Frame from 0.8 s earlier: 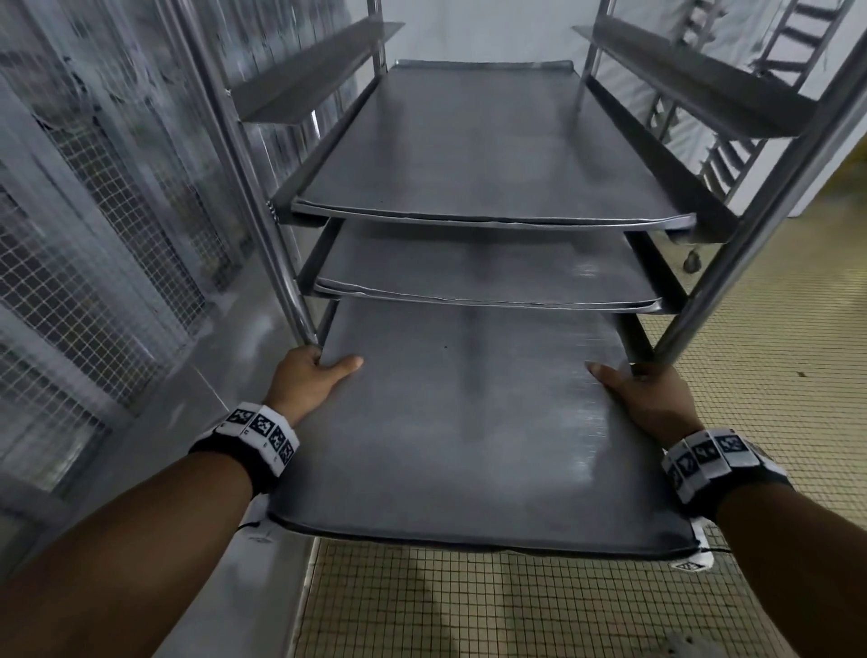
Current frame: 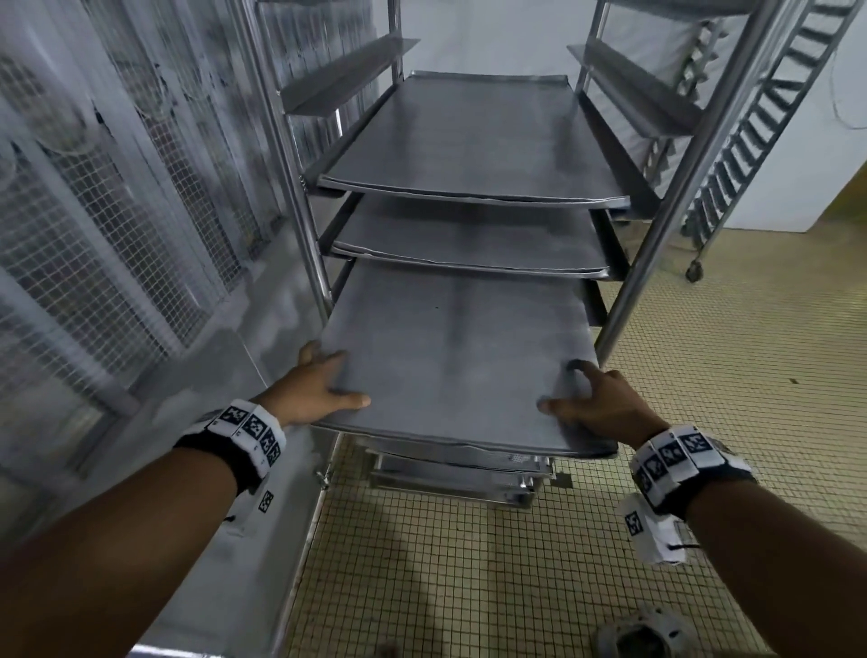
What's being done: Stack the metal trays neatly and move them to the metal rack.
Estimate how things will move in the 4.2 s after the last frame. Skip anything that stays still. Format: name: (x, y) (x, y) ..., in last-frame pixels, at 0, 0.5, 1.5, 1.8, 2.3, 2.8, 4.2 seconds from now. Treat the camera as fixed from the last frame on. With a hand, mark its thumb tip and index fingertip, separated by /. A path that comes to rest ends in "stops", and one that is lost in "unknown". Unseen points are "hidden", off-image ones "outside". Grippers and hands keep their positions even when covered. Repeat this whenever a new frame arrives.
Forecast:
flat metal tray: (461, 339) (461, 334) (464, 295) (462, 294) (462, 284) (460, 273) (517, 248)
tall wheeled metal tray rack: (471, 204) (471, 204) (471, 204) (471, 204) (471, 203) (473, 180) (509, 156)
left hand: (371, 399)/(349, 354) (368, 440)/(360, 384) (424, 317)/(417, 312) (425, 305)/(416, 307) (350, 269)/(332, 292) outside/(244, 13) outside/(292, 10)
right hand: (538, 402)/(566, 362) (536, 463)/(550, 388) (503, 323)/(503, 313) (502, 310)/(502, 301) (587, 291)/(594, 327) (750, 21)/(750, 75) (796, 4)/(794, 38)

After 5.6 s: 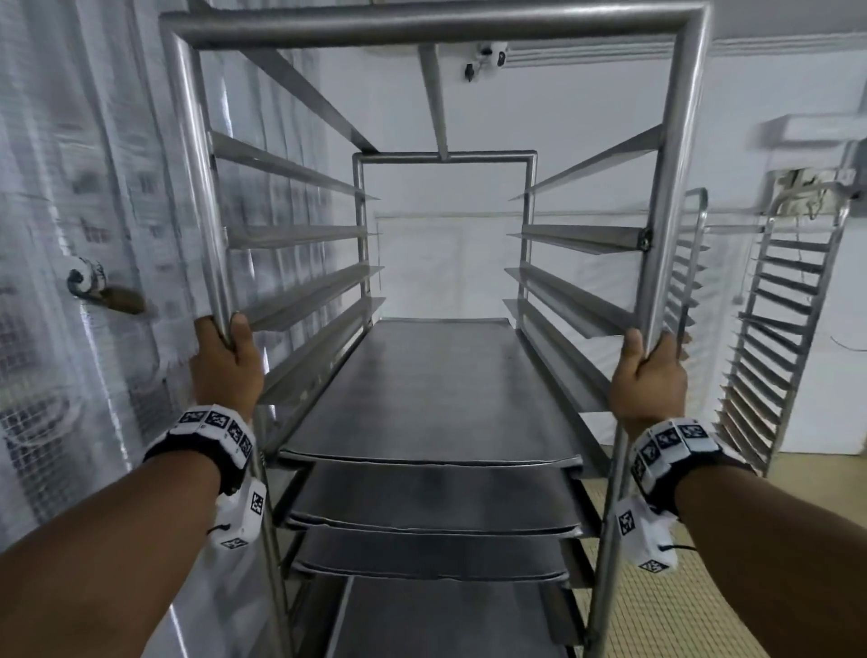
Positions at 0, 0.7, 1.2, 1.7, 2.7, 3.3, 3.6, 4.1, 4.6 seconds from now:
flat metal tray: (431, 552) (432, 431) (417, 392) (431, 368) (445, 334) (430, 321) stops
tall wheeled metal tray rack: (436, 427) (436, 365) (426, 342) (437, 327) (446, 305) (435, 296) stops
left hand: (231, 315)/(221, 329) (303, 284)/(296, 293) (317, 274)/(312, 283) (345, 267)/(339, 275) (374, 257)/(366, 263) (372, 253)/(368, 260) (369, 252)/(365, 259) (372, 253)/(369, 259) (377, 252)/(372, 260)
right hand: (640, 331)/(649, 349) (571, 295)/(582, 310) (537, 283)/(547, 297) (532, 274)/(542, 285) (520, 264)/(527, 272) (501, 259)/(508, 268) (493, 258)/(500, 267) stops

